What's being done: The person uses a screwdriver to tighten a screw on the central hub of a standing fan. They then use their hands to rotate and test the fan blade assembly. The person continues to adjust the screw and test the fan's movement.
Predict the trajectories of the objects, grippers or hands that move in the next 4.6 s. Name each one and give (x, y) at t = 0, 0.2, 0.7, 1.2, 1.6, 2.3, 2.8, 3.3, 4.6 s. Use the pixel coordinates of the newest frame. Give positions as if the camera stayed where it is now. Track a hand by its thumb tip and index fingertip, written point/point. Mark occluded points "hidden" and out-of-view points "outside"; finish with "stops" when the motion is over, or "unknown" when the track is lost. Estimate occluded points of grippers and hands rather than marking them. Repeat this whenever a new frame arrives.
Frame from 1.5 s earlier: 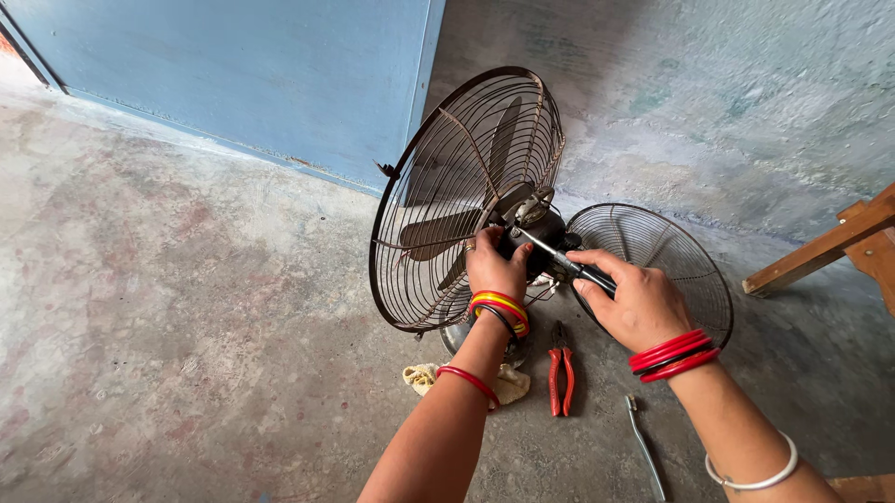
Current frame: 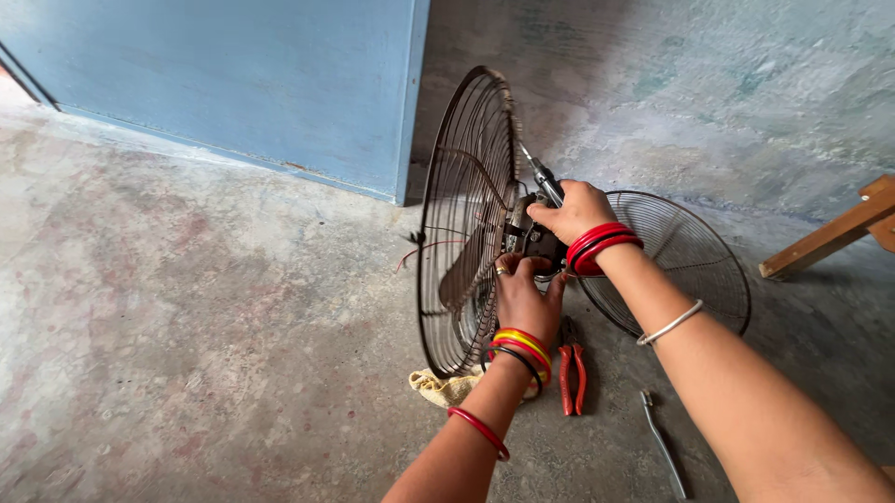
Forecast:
black-handled screwdriver: (543, 177) (540, 175) (542, 176) (562, 182) (553, 182) (552, 185) (547, 189) (546, 186) hidden
left hand: (561, 276)/(540, 262) (564, 270)/(517, 238) (541, 290)/(527, 234) (538, 270)/(529, 252) (535, 257)/(509, 233) (525, 231)/(517, 235) (534, 251)/(520, 234) (540, 266)/(522, 234) (543, 273)/(521, 232)
right hand: (531, 210)/(553, 210) (535, 213)/(554, 211) (534, 207)/(555, 208) (546, 209)/(549, 214) (546, 216)/(547, 214) (543, 221)/(545, 210) (538, 225)/(542, 211) (543, 226)/(544, 210) (592, 209)/(580, 209)

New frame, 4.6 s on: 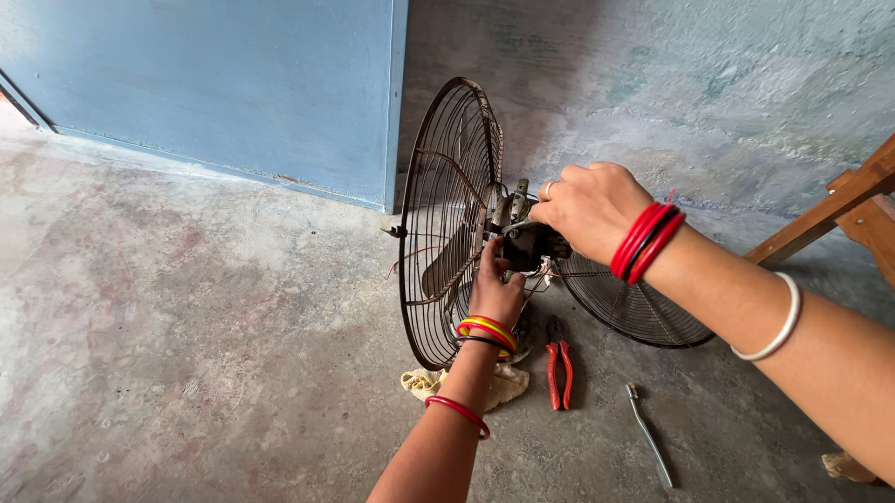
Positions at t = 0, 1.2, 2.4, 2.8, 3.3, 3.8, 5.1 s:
black-handled screwdriver: hidden (552, 200) (531, 212) (543, 221) (535, 191) (524, 186) (517, 198)
left hand: (518, 276)/(498, 238) (499, 290)/(490, 264) (544, 203)/(546, 194) (552, 224)/(557, 218) (516, 252)/(489, 239) (499, 241)/(492, 245) (491, 242)/(474, 235)
right hand: (557, 215)/(546, 215) (560, 238)/(553, 238) (562, 211)/(526, 247) (576, 205)/(542, 258) (510, 195)/(516, 209) (506, 189)/(512, 212) (493, 205)/(508, 226)

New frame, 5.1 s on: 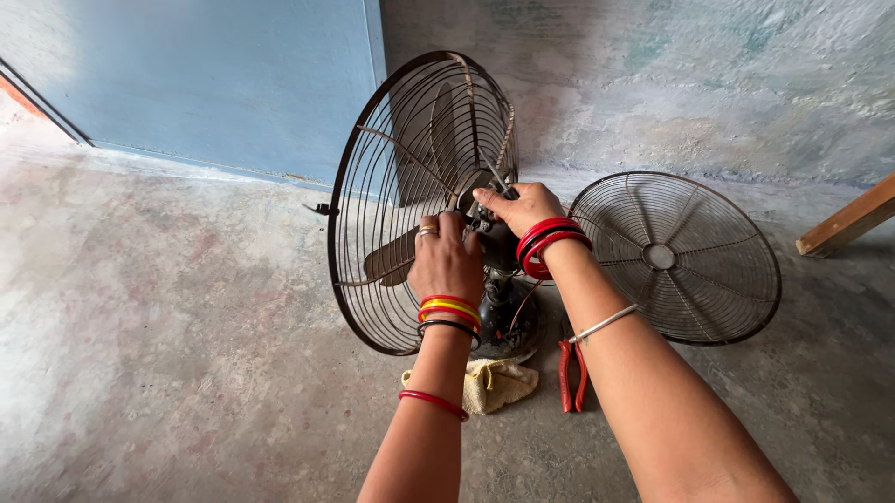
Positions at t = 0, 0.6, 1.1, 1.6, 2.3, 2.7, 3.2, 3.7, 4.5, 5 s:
black-handled screwdriver: (505, 186) (505, 187) (500, 186) (527, 217) (501, 215) hidden hidden hidden (547, 247) (577, 189)
left hand: (476, 237)/(456, 230) (472, 235)/(437, 148) (472, 230)/(431, 158) (464, 232)/(426, 160) (500, 239)/(479, 216) (497, 242)/(481, 218) (500, 251)/(486, 217) (509, 258)/(490, 215) (510, 238)/(487, 230) (506, 231)/(472, 235)
right hand: (477, 196)/(499, 218) (476, 194)/(493, 212) (473, 193)/(493, 215) (510, 237)/(525, 196) (520, 208)/(525, 210) (504, 206)/(512, 207) (487, 211)/(499, 208) (487, 217)/(502, 213) (556, 250)/(566, 240) (560, 220)/(583, 218)

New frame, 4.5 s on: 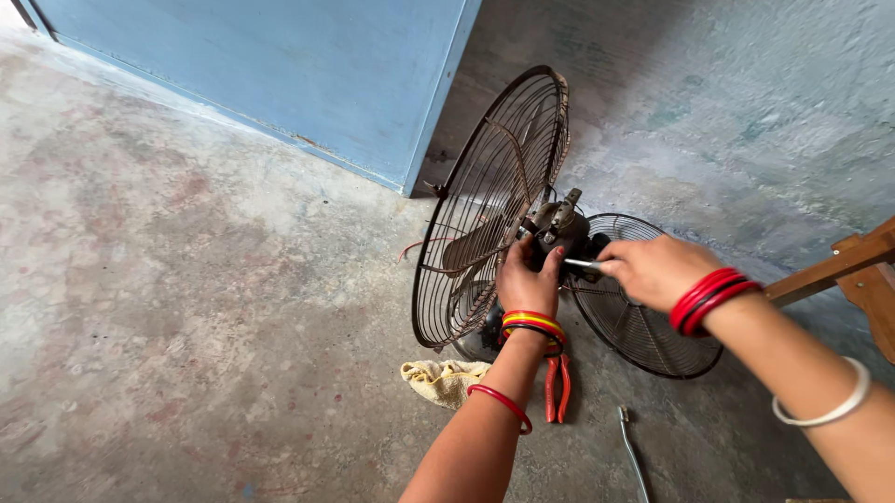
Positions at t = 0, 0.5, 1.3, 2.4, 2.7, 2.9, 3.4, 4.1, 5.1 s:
black-handled screwdriver: (598, 265) (630, 221) (578, 195) (563, 187) (575, 194) (568, 195) (567, 195) (567, 191) (576, 194)
left hand: (558, 251)/(531, 240) (561, 245)/(526, 241) (567, 243)/(534, 245) (558, 268)/(535, 240) (560, 275)/(538, 241) (561, 285)/(533, 250) (537, 291)/(516, 279) (537, 317)/(531, 277) (552, 273)/(536, 238)
right hand: (613, 270)/(613, 263) (613, 245)/(625, 247) (549, 224)/(556, 224) (542, 227)/(559, 216) (546, 220)/(562, 221) (540, 229)/(559, 228) (540, 228)/(555, 218) (536, 236)/(555, 215) (560, 210)/(560, 222)

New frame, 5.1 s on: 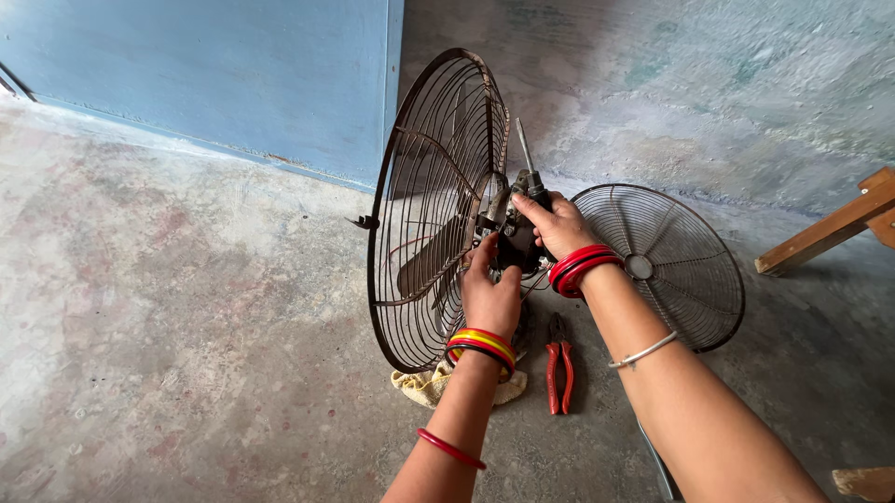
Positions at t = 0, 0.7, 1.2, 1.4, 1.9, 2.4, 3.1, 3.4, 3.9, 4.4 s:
black-handled screwdriver: (534, 177) (521, 177) (526, 177) (534, 182) (553, 183) (552, 180) (546, 193) hidden hidden hidden
left hand: (512, 270)/(495, 233) (504, 288)/(499, 230) (507, 296)/(504, 236) (518, 298)/(498, 232) (511, 265)/(498, 228) (515, 279)/(503, 229) (506, 285)/(493, 257) (519, 282)/(495, 247) (522, 288)/(500, 233) (519, 285)/(496, 238)
right hand: (518, 199)/(524, 210) (500, 224)/(520, 199) (508, 227)/(524, 207) (507, 225)/(521, 207) (527, 208)/(525, 195) (529, 200)/(531, 196) (556, 229)/(551, 210) (541, 210)/(543, 206) (517, 215)/(526, 211) (514, 225)/(522, 219)

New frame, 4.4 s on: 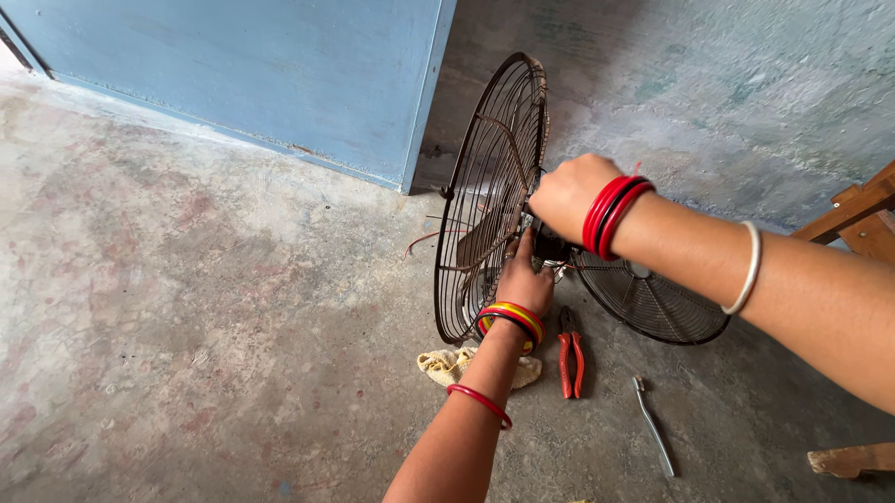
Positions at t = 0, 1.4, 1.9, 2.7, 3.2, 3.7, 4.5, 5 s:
left hand: (547, 271)/(525, 229) (540, 257)/(507, 214) (510, 266)/(502, 238) (470, 188)/(470, 127) (466, 193)/(468, 127) (464, 193)/(469, 128) (467, 192)/(469, 127) (471, 200)/(471, 130)
right hand: (561, 213)/(566, 208) (572, 196)/(573, 194) (579, 197)/(573, 194) (577, 200)/(582, 199) (575, 203)/(578, 203) (567, 204)/(568, 199) (568, 191)/(574, 188) (574, 180)/(574, 178)

